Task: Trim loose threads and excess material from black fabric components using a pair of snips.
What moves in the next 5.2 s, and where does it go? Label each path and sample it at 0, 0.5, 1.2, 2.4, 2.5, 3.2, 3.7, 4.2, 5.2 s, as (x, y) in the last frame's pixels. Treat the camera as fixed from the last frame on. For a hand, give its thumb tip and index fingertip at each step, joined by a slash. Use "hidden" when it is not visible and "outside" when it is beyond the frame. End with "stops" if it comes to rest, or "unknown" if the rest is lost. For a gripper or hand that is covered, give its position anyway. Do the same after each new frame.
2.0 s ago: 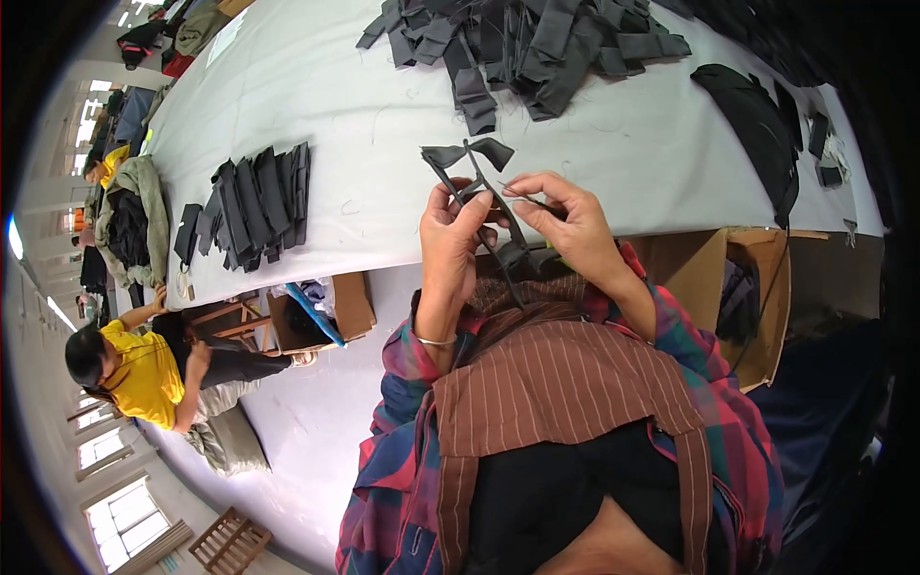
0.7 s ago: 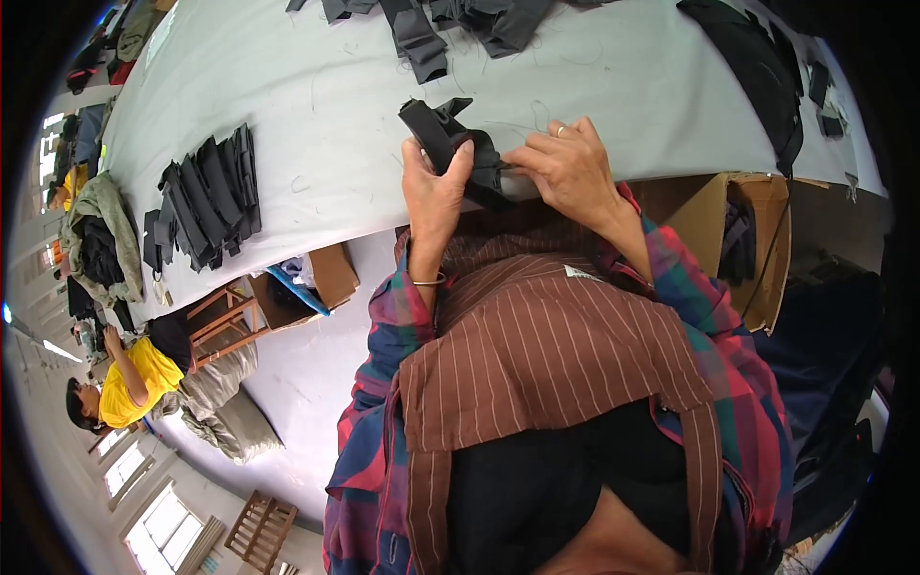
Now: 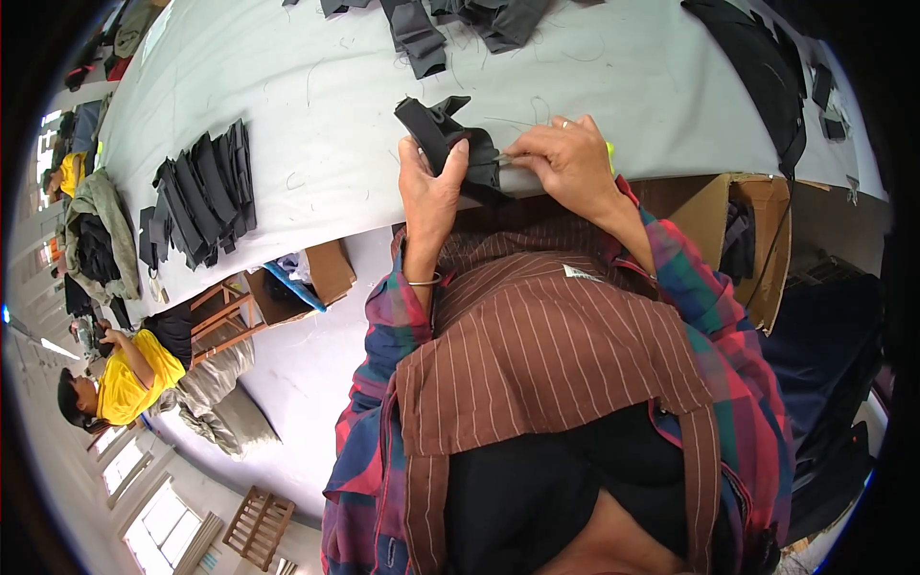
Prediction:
thread snips with neon cord: (515, 157) (504, 163) (499, 166) (598, 107) (595, 108) (434, 151) (552, 118) (611, 116) (584, 117)
black fabric strap piece: (448, 145) (445, 147) (445, 145) (276, 188) (255, 193) (291, 159) (176, 206) (211, 164) (179, 214)
left hand: (462, 145)/(440, 146) (453, 143)/(437, 139) (454, 146)/(437, 139) (276, 161)/(280, 138) (262, 166)/(262, 144) (336, 138)/(309, 116) (204, 190)/(176, 183) (226, 161)/(205, 167) outside
right hand: (523, 159)/(517, 155) (502, 160)/(494, 152) (496, 163)/(489, 158) (583, 107)/(585, 93) (579, 108)/(583, 93) (437, 162)/(413, 138) (541, 130)/(530, 103) (601, 114)/(602, 98) (572, 119)/(578, 102)

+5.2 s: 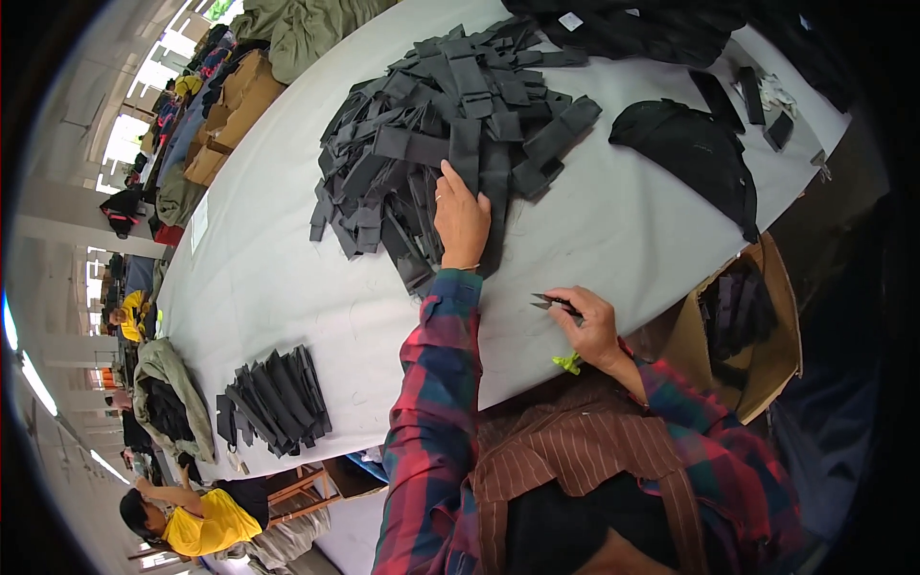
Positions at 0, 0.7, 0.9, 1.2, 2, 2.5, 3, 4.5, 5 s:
thread snips with neon cord: (561, 305) (538, 299) (479, 277) (427, 239) (415, 231) (456, 298) hidden (459, 367) (456, 400)
black fabric strap piece: (464, 158) (398, 326) (402, 323) (411, 321) (420, 323) (416, 365) (421, 378) (414, 400) (402, 396)
left hand: (483, 193)/(448, 167) (418, 336)/(397, 312) (428, 331)/(403, 306) (439, 332)/(415, 303) (455, 342)/(430, 306) (400, 361)/(418, 331) (390, 379)/(430, 347) (376, 399)/(408, 378) (372, 397)/(406, 373)
right hand: (553, 311)/(553, 295) (531, 305)/(526, 286) (479, 285)/(469, 264) (439, 237)/(424, 229) (426, 224)/(415, 224) (457, 306)/(449, 291) (429, 313)/(420, 305) (452, 373)/(442, 360) (453, 406)/(451, 394)

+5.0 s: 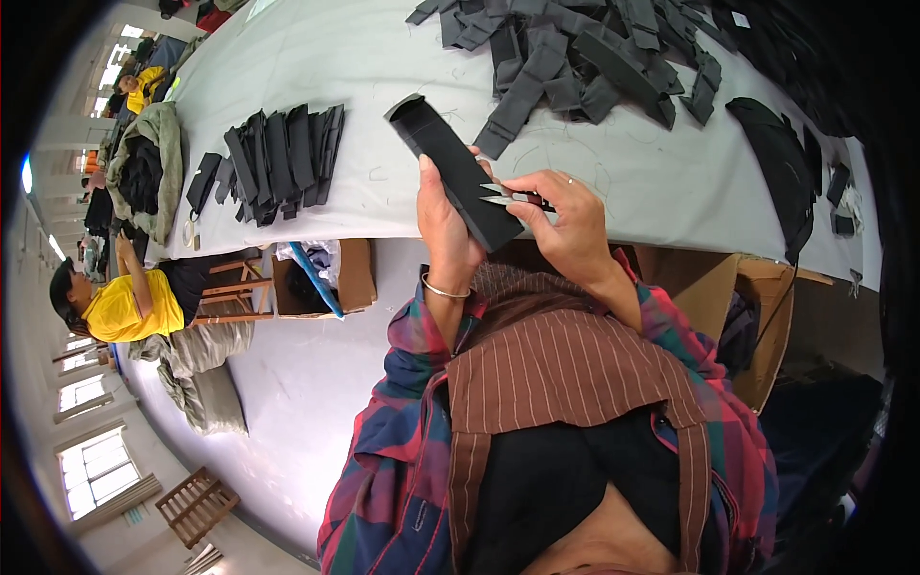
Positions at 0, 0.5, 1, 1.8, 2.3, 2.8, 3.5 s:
thread snips with neon cord: (517, 198) (520, 196) (550, 157) (579, 132) (540, 176) (526, 131) (546, 147)
black fabric strap piece: (454, 172) (448, 169) (474, 172) (497, 128) (450, 124) (470, 133) (505, 179)
left hand: (421, 157)/(473, 151) (416, 163)/(460, 153) (434, 156)/(482, 161) (510, 173)/(505, 116) (477, 146)/(473, 115) (492, 172)/(502, 167) (519, 188)/(527, 172)
right hand: (511, 203)/(516, 190) (513, 200)/(516, 188) (530, 165)/(532, 149) (546, 137)/(549, 131) (519, 184)/(521, 163) (521, 138)/(516, 120) (532, 156)/(519, 134)

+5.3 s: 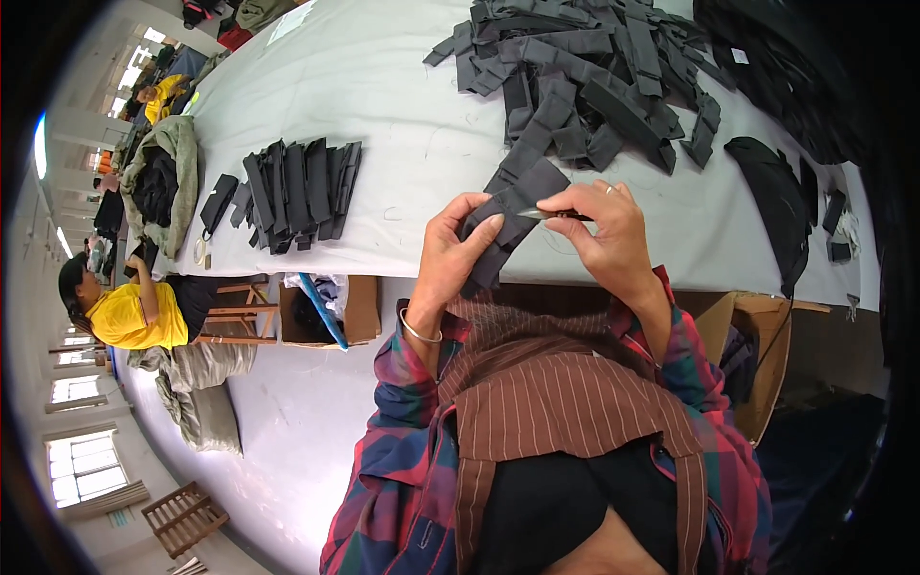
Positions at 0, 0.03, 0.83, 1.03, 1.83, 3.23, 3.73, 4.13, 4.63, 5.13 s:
thread snips with neon cord: (555, 214) (554, 210) (541, 210) (539, 212) (585, 177) (615, 180) (536, 259) (560, 224) (566, 217) (575, 239)
black fabric strap piece: (507, 220) (508, 220) (499, 217) (499, 217) (527, 223) (465, 159) (506, 214) (507, 201) (503, 207) (501, 205)
left hand: (502, 216)/(499, 209) (502, 216)/(498, 210) (505, 231)/(497, 218) (506, 230)/(500, 217) (519, 238)/(512, 229) (459, 200)/(446, 200) (507, 243)/(516, 215) (523, 238)/(529, 229) (521, 231)/(524, 225) (518, 228)/(520, 223)
right hand: (550, 225)/(545, 203) (550, 223)/(545, 200) (538, 217)/(543, 203) (539, 218)/(544, 206) (579, 184)/(586, 170) (595, 184)/(601, 167) (543, 267)/(533, 244) (540, 225)/(543, 221) (551, 228)/(559, 211) (560, 250)/(563, 236)

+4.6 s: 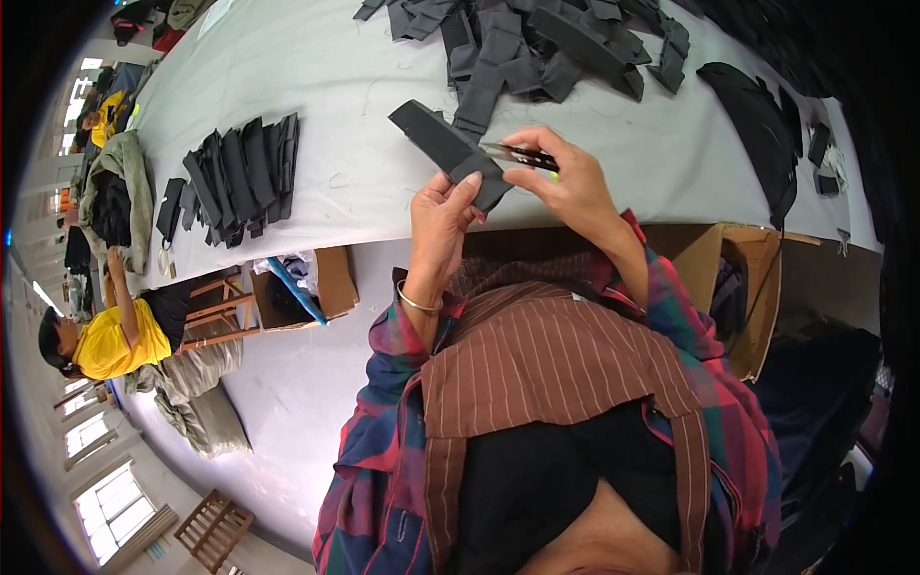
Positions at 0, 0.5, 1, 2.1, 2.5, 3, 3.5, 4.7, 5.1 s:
thread snips with neon cord: (523, 155) (536, 178) (536, 178) (504, 152) (498, 192) (511, 150) (539, 185) (500, 215) (490, 229)
black fabric strap piece: (451, 154) (448, 152) (494, 182) (483, 228) (485, 228) (478, 236) (478, 237) stops
left hand: (475, 177)/(478, 170) (470, 174)/(472, 168) (472, 169)/(451, 139) (453, 169)/(485, 159) (442, 159)/(460, 135) (432, 169)/(471, 174) (430, 175)/(468, 179) (431, 181)/(458, 171) (444, 179)/(455, 173)
right hand: (507, 170)/(515, 149) (521, 192)/(522, 176) (515, 186)/(515, 170) (517, 157)/(509, 142) (491, 204)/(487, 179) (500, 163)/(499, 140) (521, 198)/(519, 183) (492, 222)/(495, 206) (487, 235)/(493, 222)

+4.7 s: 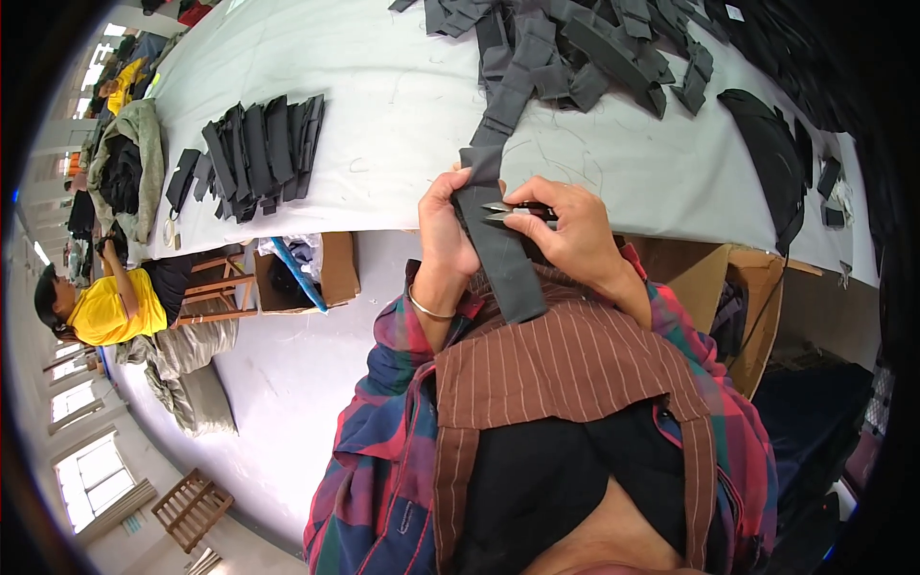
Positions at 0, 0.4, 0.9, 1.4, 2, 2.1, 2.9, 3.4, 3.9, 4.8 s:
thread snips with neon cord: (520, 213) (510, 225) (503, 193) (544, 165) (540, 185) (539, 189) (536, 206) (526, 197) (545, 194) (543, 189)
left hand: (455, 174)/(483, 167) (468, 173)/(480, 169) (462, 168)/(472, 167) (459, 170)/(480, 170) (475, 166)/(494, 167) (476, 167)/(494, 167) (475, 161)/(480, 178) (473, 167)/(479, 182) (482, 162)/(477, 185) (509, 164)/(504, 185)
right hand: (513, 219)/(517, 204) (506, 231)/(514, 219) (503, 207)/(497, 180) (541, 181)/(511, 165) (512, 208)/(497, 184) (512, 205)/(507, 165) (538, 202)/(532, 198) (526, 182)/(520, 185) (524, 201)/(534, 194) (536, 190)/(522, 187)

